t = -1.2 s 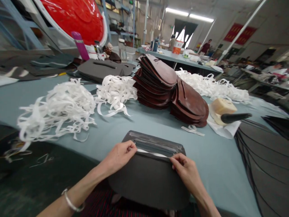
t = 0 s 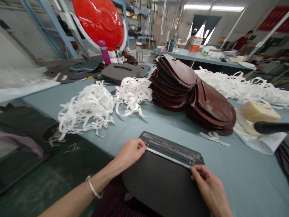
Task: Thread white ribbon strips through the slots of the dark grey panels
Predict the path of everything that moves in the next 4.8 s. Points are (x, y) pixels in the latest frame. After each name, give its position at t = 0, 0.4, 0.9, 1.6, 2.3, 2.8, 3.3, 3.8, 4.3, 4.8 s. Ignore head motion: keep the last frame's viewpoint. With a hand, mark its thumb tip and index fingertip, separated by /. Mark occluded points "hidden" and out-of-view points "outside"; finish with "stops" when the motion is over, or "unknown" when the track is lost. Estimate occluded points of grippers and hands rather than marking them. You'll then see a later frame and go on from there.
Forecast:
dark grey slotted panel: (163, 179) (163, 179) (163, 179) (163, 179) (161, 174) (153, 175) stops
white ribbon strip: (168, 158) (168, 156) (169, 156) (170, 156) (163, 150) (165, 154) stops
left hand: (145, 147)/(144, 150) (145, 146)/(144, 149) (147, 149)/(150, 147) (156, 161)/(169, 154) (149, 140)/(149, 127) (144, 141)/(144, 136) (146, 143)/(151, 140) (146, 143)/(151, 141) (147, 145)/(151, 142) (147, 147)/(152, 144)
right hand: (191, 168)/(192, 173) (192, 166)/(193, 173) (196, 168)/(195, 173) (198, 170)/(194, 165) (173, 159)/(171, 155) (165, 148)/(164, 150) (158, 148)/(153, 145) (183, 167)/(177, 164) (157, 148)/(153, 147) (186, 180)/(178, 171)

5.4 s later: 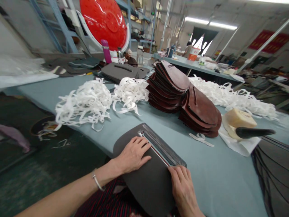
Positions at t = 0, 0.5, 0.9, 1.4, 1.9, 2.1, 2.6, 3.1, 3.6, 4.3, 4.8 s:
dark grey slotted panel: (148, 170) (148, 170) (148, 170) (148, 170) (148, 170) (148, 170) (148, 170) (148, 170) (148, 170) (148, 170) (137, 153)
white ribbon strip: hidden hidden (133, 115) (139, 132) (149, 147) (154, 154) (158, 162) (163, 151) (162, 150) (156, 143) (156, 143)
left hand: (150, 157)/(153, 146) (132, 130)/(134, 125) (131, 125)/(134, 126) (139, 117)/(142, 117) (155, 143)/(156, 140) (148, 149)/(143, 151) (139, 150)/(138, 153) (141, 138)/(139, 141) (143, 139)/(138, 142) (138, 138)/(141, 131) (134, 134)/(139, 129)
right hand: (172, 176)/(167, 169) (174, 150)/(171, 150) (136, 127)/(131, 123) (148, 140)/(147, 144) (155, 146)/(153, 149) (164, 156)/(167, 162) (179, 173)/(178, 181) (187, 160)/(186, 166) (190, 162)/(188, 166) (167, 153)/(163, 148) (149, 132)/(149, 134)

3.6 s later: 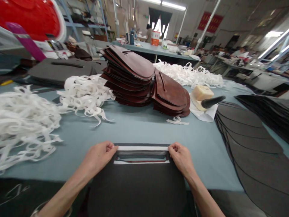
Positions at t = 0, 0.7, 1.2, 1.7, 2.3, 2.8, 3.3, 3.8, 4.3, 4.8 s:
dark grey slotted panel: (139, 184) (139, 184) (117, 169) (114, 183) (114, 183) (114, 183) (114, 183) (114, 183) (114, 183) (114, 159)
white ribbon strip: (141, 163) (141, 163) (141, 163) (141, 163) (141, 163) (141, 163) (141, 163) (141, 163) (141, 163) (125, 158)
white ribbon strip: (143, 148) (134, 144) (134, 144) (134, 144) (134, 144) (134, 144) (134, 144) (134, 144) (134, 144) (139, 157)
left hand: (117, 146)/(113, 152) (109, 149)/(111, 139) (102, 147)/(107, 138) (103, 142)/(108, 135) (104, 146)/(109, 137) (95, 145)/(103, 142) (95, 146)/(102, 142) (103, 165)/(107, 153) (107, 168)/(110, 155) (124, 140)/(129, 136)
right hand: (171, 148)/(170, 152) (147, 150)/(142, 147) (123, 135)/(124, 138) (114, 138)/(110, 138) (163, 154)/(154, 150) (123, 140)/(120, 140) (114, 153)/(108, 153) (116, 159)/(111, 157) (154, 175)/(147, 167) (109, 196)/(96, 197)

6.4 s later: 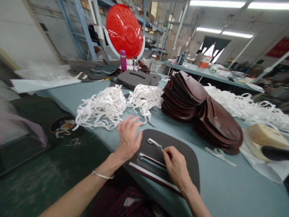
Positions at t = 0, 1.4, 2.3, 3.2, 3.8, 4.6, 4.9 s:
white ribbon strip: (158, 145) hidden (235, 167) stops
white ribbon strip: hidden hidden (147, 147) (163, 158) (171, 163) (157, 161) (157, 161)
white ribbon strip: hidden hidden hidden (126, 121) (122, 125) stops
left hand: (141, 132)/(144, 124) (109, 128)/(112, 119) (122, 123)/(125, 115) (122, 103)/(122, 106) (158, 158)/(157, 166) (137, 148)/(136, 151) (136, 148)/(135, 150)
right hand: (166, 152)/(165, 156) (177, 143)/(176, 140) (167, 153)/(164, 156) (184, 163)/(182, 167) (184, 166)/(183, 171) (178, 177)/(179, 182) (179, 177)/(180, 183)

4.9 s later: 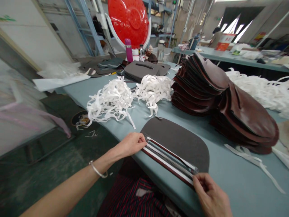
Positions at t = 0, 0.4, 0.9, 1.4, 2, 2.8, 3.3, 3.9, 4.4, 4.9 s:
left hand: (146, 143)/(144, 145) (144, 143)/(143, 144) (142, 154)/(153, 148) (146, 160)/(159, 152) (169, 168)/(171, 156) (187, 181)/(189, 165) (188, 181)/(189, 165) (188, 182)/(187, 164) (147, 146)/(148, 141) (147, 147)/(147, 140)
right hand: (194, 177)/(195, 183) (193, 176)/(194, 181) (198, 179)/(197, 184) (199, 179)/(196, 180) (197, 173)/(195, 173) (192, 167)/(194, 172) (196, 169)/(195, 168) (195, 168)/(196, 170) (178, 158)/(175, 161) (179, 158)/(176, 161)

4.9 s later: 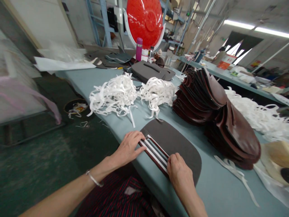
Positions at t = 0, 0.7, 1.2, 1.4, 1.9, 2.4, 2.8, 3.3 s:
dark grey slotted panel: (169, 152) (171, 158) (169, 155) stops
left hand: (145, 147)/(146, 141) (144, 147)/(148, 140) (143, 147)/(148, 143) (144, 148)/(148, 144) (145, 148)/(148, 144) (168, 184)/(174, 180) (163, 181)/(171, 178) (164, 182)/(172, 178)
right hand: (173, 162)/(170, 165) (152, 146)/(146, 143) (177, 186)/(170, 174) (182, 197)/(176, 184) (190, 197)/(185, 189) (179, 185)/(178, 187) (179, 180)/(176, 184) (180, 181)/(174, 185)

